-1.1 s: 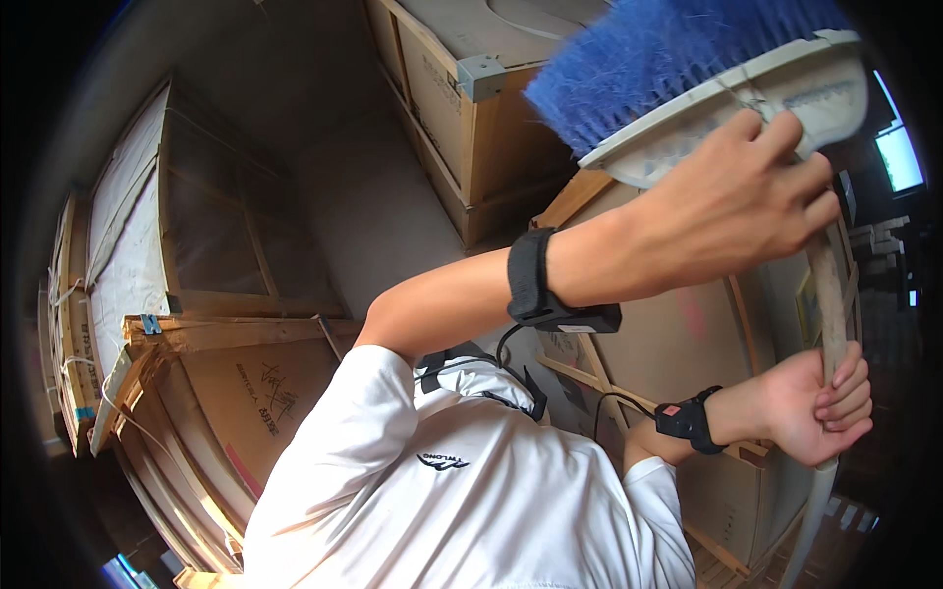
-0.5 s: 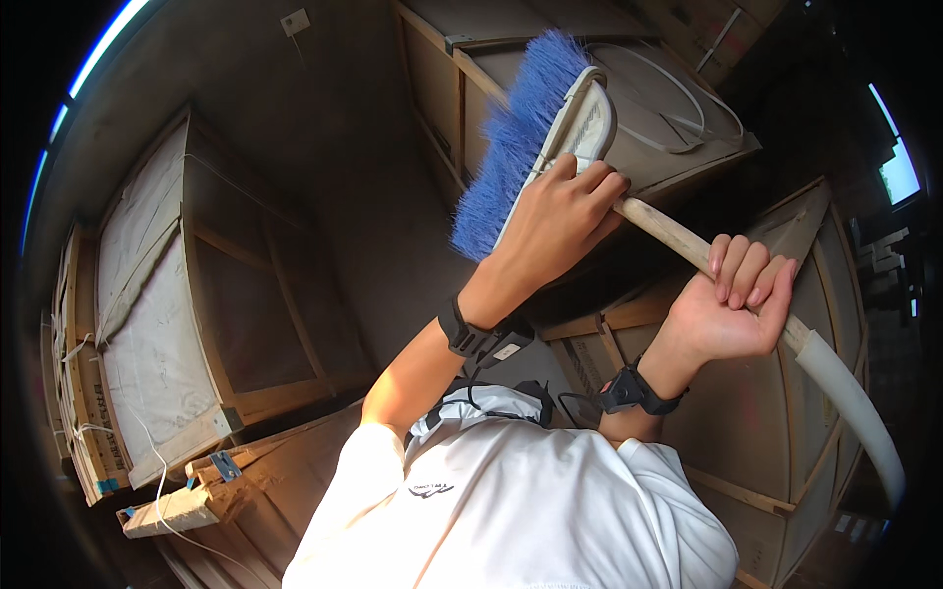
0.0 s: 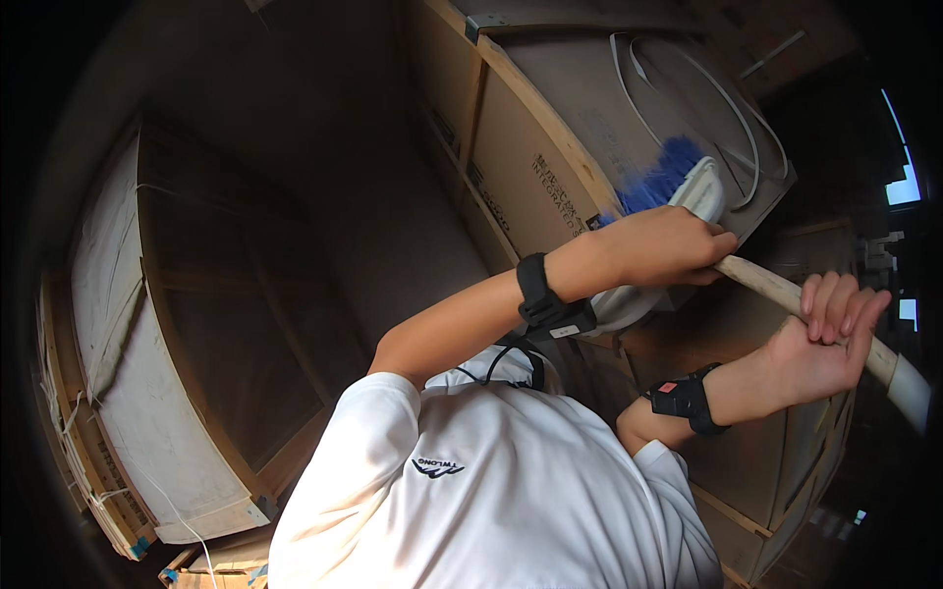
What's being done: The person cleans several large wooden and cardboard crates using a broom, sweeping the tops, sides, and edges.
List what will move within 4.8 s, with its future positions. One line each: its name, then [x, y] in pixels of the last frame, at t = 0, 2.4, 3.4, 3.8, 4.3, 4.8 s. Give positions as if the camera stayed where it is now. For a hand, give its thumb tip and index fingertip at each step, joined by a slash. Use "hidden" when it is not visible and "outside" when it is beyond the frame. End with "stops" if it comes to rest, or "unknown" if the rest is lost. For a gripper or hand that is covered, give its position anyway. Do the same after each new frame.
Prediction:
broom with blue bristles and wooden handle: [748, 274] [540, 12] [417, 74] [214, 98] [164, 179] [225, 29]
left hand: [710, 282]/[708, 255] [524, 45]/[518, 18] [403, 108]/[391, 85] [221, 143]/[200, 118] [182, 214]/[164, 207] [232, 56]/[219, 52]
right hand: [882, 296]/[846, 339] outside outside/[517, 21] outside [159, 82]/[184, 96] outside

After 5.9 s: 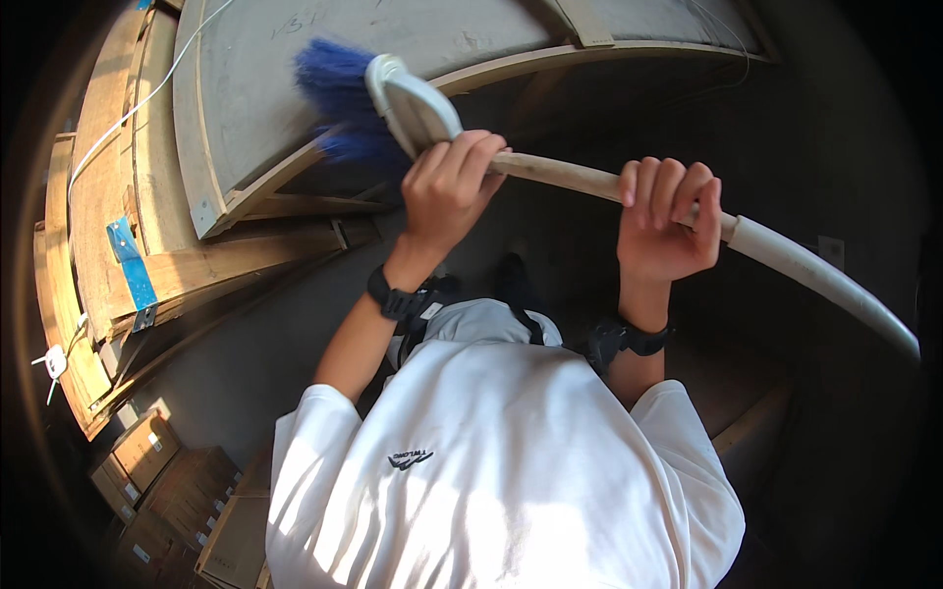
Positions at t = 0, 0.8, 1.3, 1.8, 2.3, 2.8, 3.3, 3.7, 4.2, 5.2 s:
broom with blue bristles and wooden handle: [542, 169] [664, 197] [544, 199] [412, 226] [510, 197] [388, 230] [505, 192] [556, 185] [462, 207] [606, 176]
left hand: [494, 166]/[497, 143] [628, 174]/[640, 166] [515, 199]/[527, 190] [388, 238]/[395, 222] [494, 204]/[507, 196] [367, 241]/[376, 227] [485, 197]/[500, 188] [531, 183]/[549, 176] [437, 212]/[448, 204] [588, 166]/[598, 161]
right hand: [717, 188]/[680, 219] [741, 236]/[722, 248] [562, 193]/[544, 194] [412, 220]/[404, 222] [511, 190]/[505, 189] [382, 225]/[376, 230] [509, 188]/[501, 188] [565, 182]/[555, 180] [463, 201]/[455, 204] [609, 170]/[603, 165]

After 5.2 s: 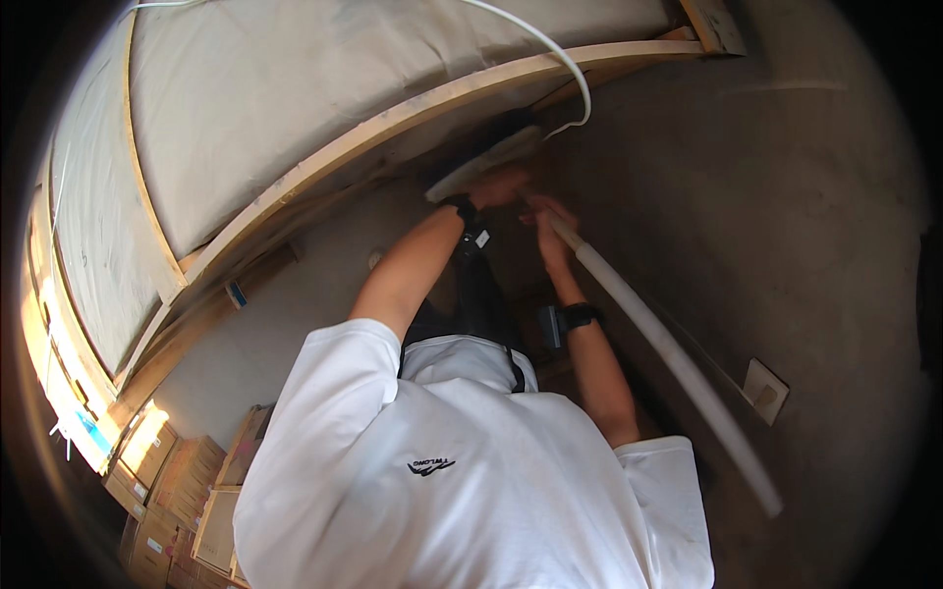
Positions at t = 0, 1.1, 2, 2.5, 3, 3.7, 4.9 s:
broom with blue bristles and wooden handle: [538, 206] [341, 303] hidden [95, 404] hidden [97, 426] [188, 490]
left hand: [519, 190]/[533, 182] [352, 294]/[348, 275] unknown
right hand: [537, 206]/[530, 197] [333, 310]/[357, 331] unknown

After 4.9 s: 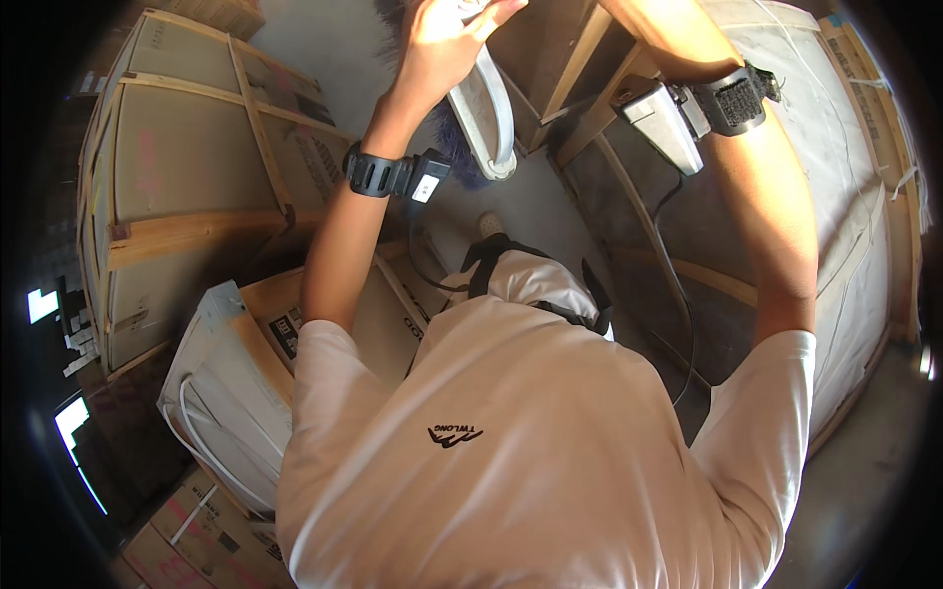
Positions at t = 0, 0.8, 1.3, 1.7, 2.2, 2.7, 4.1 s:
broom with blue bristles and wooden handle: [483, 88] [433, 103] [366, 137] [251, 355] [382, 545] [203, 534] outside
left hand: [513, 2]/outside [453, 125]/[440, 118] [406, 150]/[378, 149] [308, 296]/[271, 305] [407, 513]/[390, 515] [227, 485]/[229, 499] outside
right hand: outside [406, 54]/[439, 63] [280, 79]/[340, 79] [93, 473]/[154, 455] outside/[320, 570] unknown

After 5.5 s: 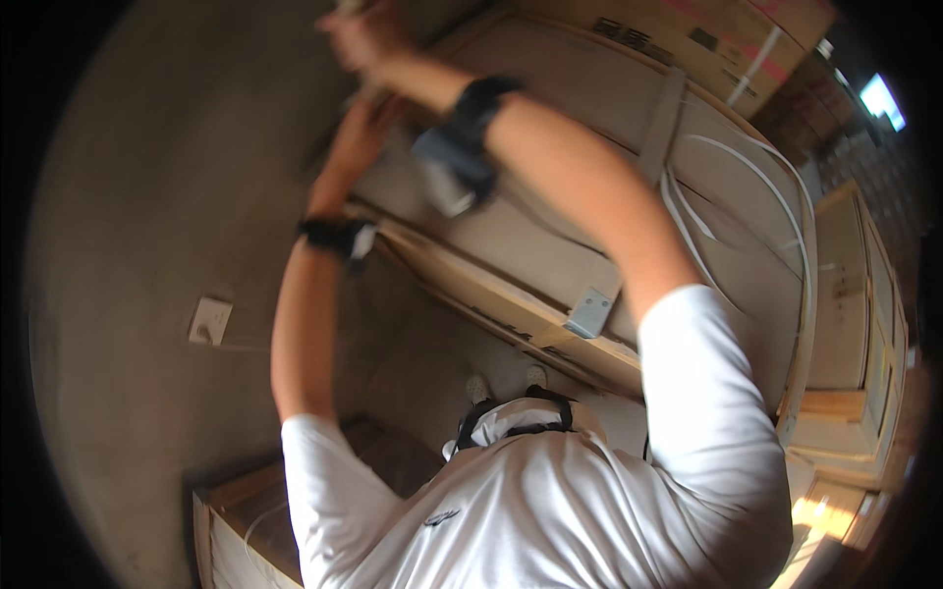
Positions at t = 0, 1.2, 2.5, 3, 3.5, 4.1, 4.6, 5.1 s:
broom with blue bristles and wooden handle: [368, 88] [775, 164] [755, 358] [768, 354] [831, 442] [811, 394] [820, 441] [840, 459]
left hand: [395, 99]/[400, 92] [781, 193]/[778, 199] [835, 318]/[826, 307] [792, 343]/[792, 330] [860, 404]/[858, 386] [823, 371]/[826, 357] [849, 411]/[854, 392] [814, 454]/[820, 429]
right hand: [324, 15]/[336, 25] [757, 78]/[765, 94] unknown

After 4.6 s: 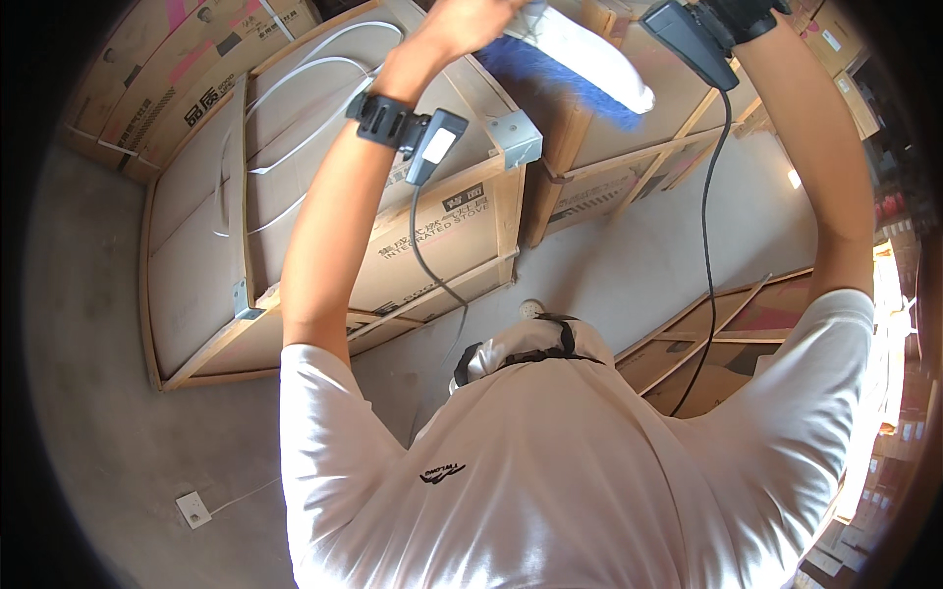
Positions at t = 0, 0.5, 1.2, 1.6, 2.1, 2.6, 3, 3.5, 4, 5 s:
broom with blue bristles and wooden handle: [553, 37] outside [515, 17] [406, 26] [374, 15] [383, 5] [402, 12] [403, 64] [460, 107] [355, 56]
left hand: outside [549, 49]/[510, 33] [505, 59]/[494, 43] [399, 3]/[400, 13] [348, 3]/[340, 2] [386, 16]/[380, 17] [410, 26]/[408, 22] [398, 51]/[394, 22] [471, 61]/[484, 47] [353, 36]/[338, 29]

